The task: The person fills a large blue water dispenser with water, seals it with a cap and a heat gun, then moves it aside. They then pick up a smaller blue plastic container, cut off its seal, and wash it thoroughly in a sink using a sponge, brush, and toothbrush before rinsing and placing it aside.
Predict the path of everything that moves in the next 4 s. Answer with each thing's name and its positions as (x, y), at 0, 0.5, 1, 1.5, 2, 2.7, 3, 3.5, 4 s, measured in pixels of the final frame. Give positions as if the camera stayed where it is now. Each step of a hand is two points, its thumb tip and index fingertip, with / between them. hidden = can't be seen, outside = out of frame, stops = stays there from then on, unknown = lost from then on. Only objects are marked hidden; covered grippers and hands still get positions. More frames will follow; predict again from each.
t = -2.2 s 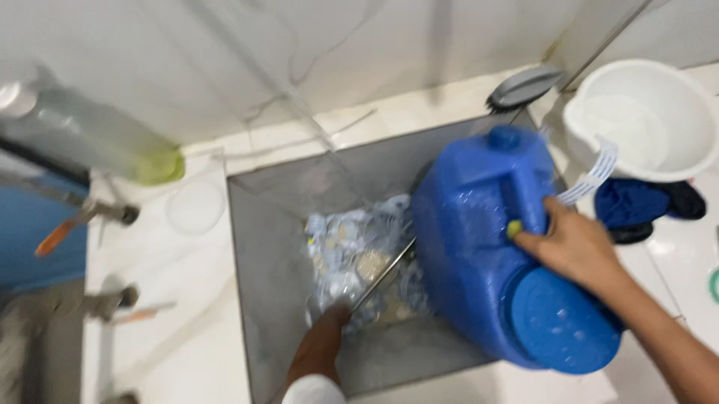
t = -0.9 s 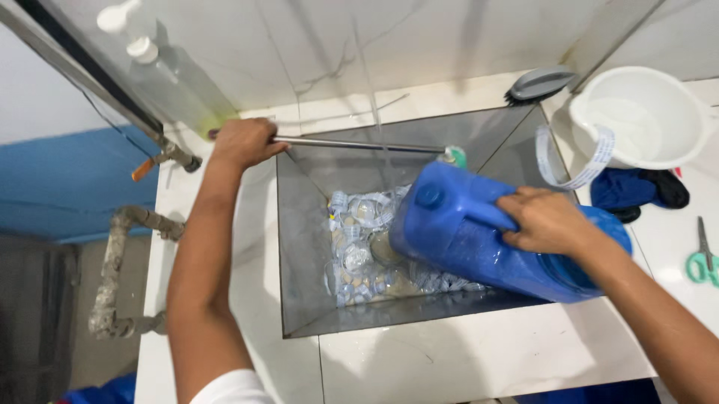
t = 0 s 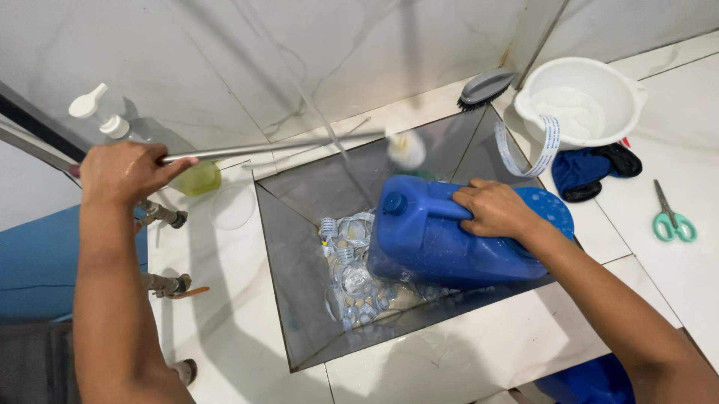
blue plastic water container: (461, 236) (438, 223) (417, 238) (401, 226) (380, 248) (353, 260) (358, 254) (372, 238) (385, 231)
large round blue cap: (545, 215) (510, 193) (471, 242) (384, 277) (314, 287) (314, 315) (347, 292) (375, 235) (411, 238)
long metal-handled brush: (264, 147) (316, 128) (308, 137) stops
yellow sponge: hidden hidden (451, 193) (460, 173) (394, 171) (414, 218) (376, 213) (556, 107) (567, 110)
white printed plastic seal strip: (530, 155) (530, 155) (530, 155) (530, 155) (530, 155) (530, 155) (530, 155) (530, 155) (481, 172)
left hand: (197, 164)/(162, 172) (240, 165)/(223, 167) (402, 206)/(393, 217) (408, 195)/(392, 183) (387, 236)/(375, 226) (297, 232)/(296, 243) (308, 221)/(297, 227) (314, 210)/(303, 204) (362, 207)/(339, 195)
right hand: (465, 226)/(464, 209) (441, 217)/(432, 200) (450, 198)/(453, 185) (444, 166)/(450, 162) (390, 163)/(385, 168) (395, 211)/(399, 215) (383, 222)/(376, 215) (534, 118)/(554, 90) (467, 147)/(464, 139)

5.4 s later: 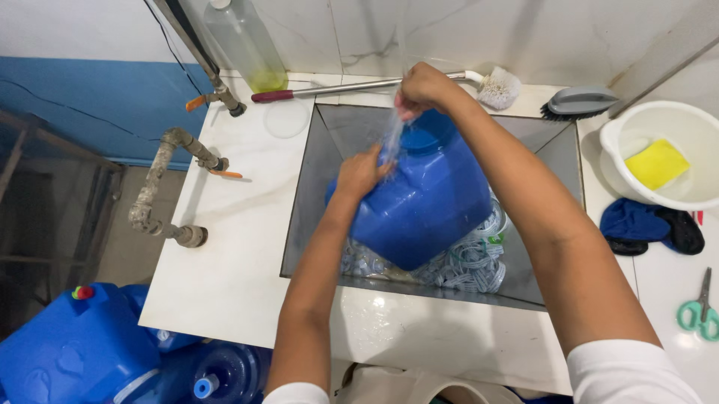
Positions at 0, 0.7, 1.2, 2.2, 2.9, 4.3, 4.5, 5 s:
blue plastic water container: (416, 196) (429, 188) (395, 203) (451, 207) (474, 208) (397, 243) stops
large round blue cap: (425, 130) (465, 134) (355, 141) (507, 181) (540, 185) (385, 142) (402, 140) (391, 145)
left hand: (396, 161)/(378, 145) (420, 144)/(412, 126) (355, 180)/(337, 186) (451, 187)/(448, 175) (484, 191)/(482, 182) (389, 150)/(375, 151) (392, 113)/(400, 118) (400, 123)/(399, 116)
right hand: (402, 92)/(397, 102) (399, 89)/(393, 99) (408, 104)/(413, 111) (478, 189)/(476, 169) (509, 204)/(511, 156) (402, 99)/(406, 110) (390, 96)/(390, 101) (397, 81)/(394, 93)

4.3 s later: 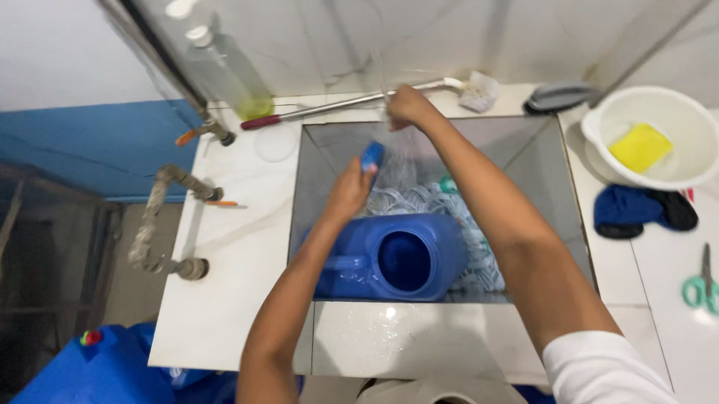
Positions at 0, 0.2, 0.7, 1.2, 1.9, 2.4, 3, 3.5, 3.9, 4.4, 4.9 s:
blue plastic water container: (388, 258) (388, 258) (388, 258) (388, 258) (388, 258) (388, 258) (388, 258) (388, 258) (388, 258) (385, 251) (414, 202)
large round blue cap: (372, 156) (392, 150) (388, 155) (537, 172) (607, 200) (570, 155) (582, 121) (399, 112) (411, 128) (396, 120) (608, 193)
red and white toothbrush: (690, 194) (690, 194) (690, 194) (694, 186) (591, 184) (594, 151) (530, 168) (632, 223) (650, 247) stops
left hand: (376, 164)/(363, 165) (375, 127)/(384, 131) (384, 135)/(384, 129) (495, 174)/(491, 165) (539, 191)/(550, 174) (511, 139)/(516, 115) (499, 98)/(540, 97) (398, 140)/(402, 134) (392, 159)/(399, 150) (355, 262)/(348, 243) (387, 182)/(372, 183)
right hand: (384, 113)/(388, 123) (371, 111)/(371, 116) (376, 97)/(375, 108) (671, 187)/(697, 180) (638, 212)/(618, 184) (618, 190)/(608, 163) (562, 209)/(554, 181) (636, 242)/(651, 224) (423, 164)/(406, 147) (403, 154)/(389, 143) (564, 214)/(571, 199)

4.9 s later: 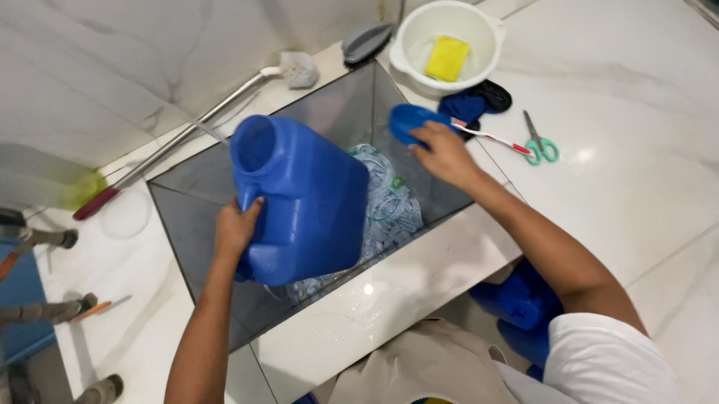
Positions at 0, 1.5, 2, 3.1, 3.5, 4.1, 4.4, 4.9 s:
blue plastic water container: (298, 202) (292, 186) (293, 203) (138, 157) (35, 229) (57, 196) (26, 236) (180, 187)
large round blue cap: (417, 123) (500, 150) stops
left hand: (261, 198)/(250, 205) (256, 162)/(235, 155) (255, 192)/(247, 200) (180, 269)/(203, 249) outside/(57, 365) (55, 364)/(86, 332) outside/(53, 369) outside/(3, 329)
right hand: (414, 149)/(414, 134) (209, 124)/(210, 137) (244, 181)/(265, 166) (23, 52)/(48, 18) outside/(6, 25) (6, 52)/(11, 16) (2, 75)/outside (243, 66)/(236, 40)

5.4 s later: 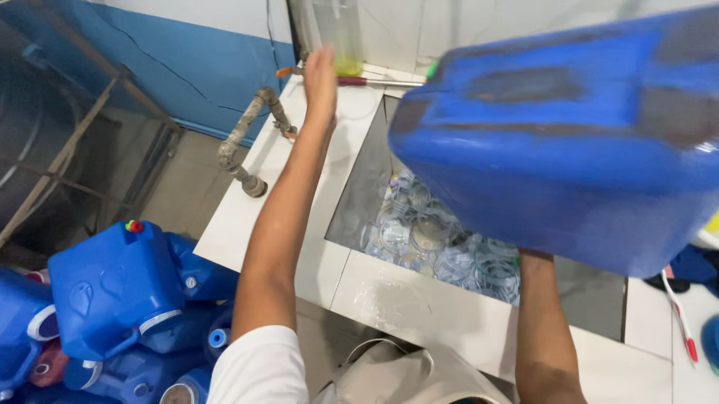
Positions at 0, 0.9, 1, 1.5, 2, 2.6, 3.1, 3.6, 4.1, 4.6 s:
blue plastic water container: (562, 140) (591, 168) (582, 166) (599, 172) (603, 184) (566, 212) (588, 221) (671, 191) (696, 182) (589, 173)
orange valve lever: hidden (290, 123) (286, 120) (290, 127) (286, 137) (305, 141) stops
left hand: (327, 43)/(335, 40) (273, 96)/(274, 86) (267, 96)/(268, 84) (285, 108)/(270, 95) (279, 111)/(266, 98) (337, 167)/(329, 142) (449, 332)/(477, 328) (489, 97)/(485, 100) (503, 113)/(505, 116) (395, 106)/(408, 106)
right hand: (529, 178)/(530, 161) (504, 186)/(504, 172) (503, 185)/(503, 171) (509, 188)/(509, 175) (511, 195)/(513, 184) (512, 197)/(514, 188) (562, 179)/(564, 171) (648, 216)/(655, 208) (652, 217)/(657, 209) (701, 196)/outside

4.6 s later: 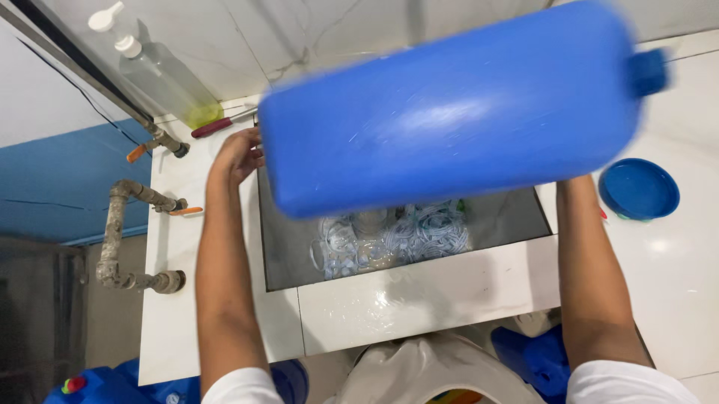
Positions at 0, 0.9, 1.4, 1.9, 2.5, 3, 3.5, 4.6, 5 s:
blue plastic water container: (449, 112) (397, 165) (508, 108) outside outside outside outside stops
large round blue cap: (638, 190) (638, 190) (638, 190) (638, 190) (641, 190) (643, 191) (629, 175) (334, 102) (341, 101)
left hand: (261, 132)/(275, 126) (368, 174)/(371, 154) (663, 92)/(622, 81) outside outside (669, 180)/(672, 174) (586, 214)/(598, 208) (340, 106)/(341, 92) (264, 118)/(252, 102)
right hand: (535, 92)/(561, 74) (561, 160)/(561, 144) (695, 196)/(699, 175) outside outside outside (704, 359)/(710, 377) (319, 82)/(313, 85) (350, 131)/(334, 119)

